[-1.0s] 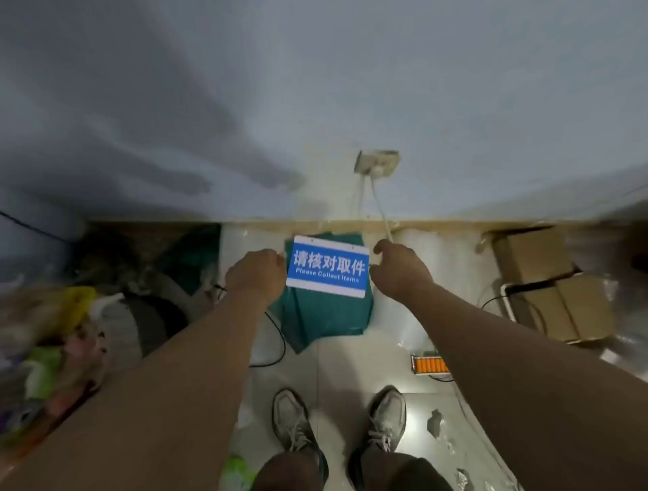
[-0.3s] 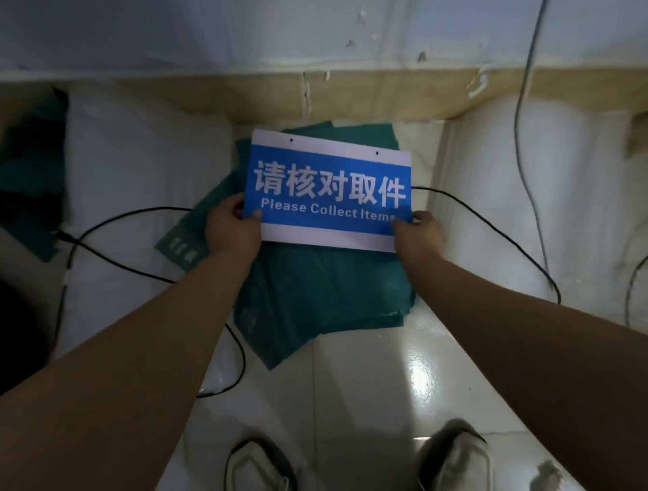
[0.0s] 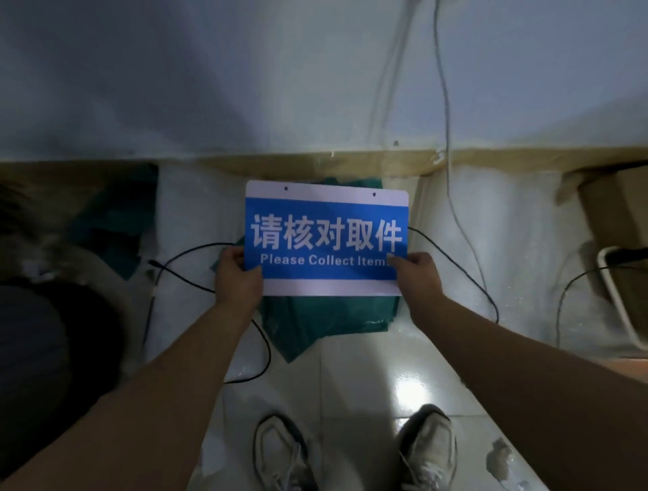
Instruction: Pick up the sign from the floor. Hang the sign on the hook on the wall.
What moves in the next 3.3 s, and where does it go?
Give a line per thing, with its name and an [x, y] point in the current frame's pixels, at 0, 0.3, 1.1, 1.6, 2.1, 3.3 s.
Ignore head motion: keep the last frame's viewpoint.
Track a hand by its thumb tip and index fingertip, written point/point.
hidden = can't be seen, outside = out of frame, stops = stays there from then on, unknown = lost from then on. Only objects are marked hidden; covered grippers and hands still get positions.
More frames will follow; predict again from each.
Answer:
blue and white sign: [326, 239] [295, 1] hidden hidden hidden hidden
left hand: [261, 263]/[252, 248] [34, 106]/outside unknown
right hand: [390, 255]/[400, 258] [559, 50]/[569, 39] unknown

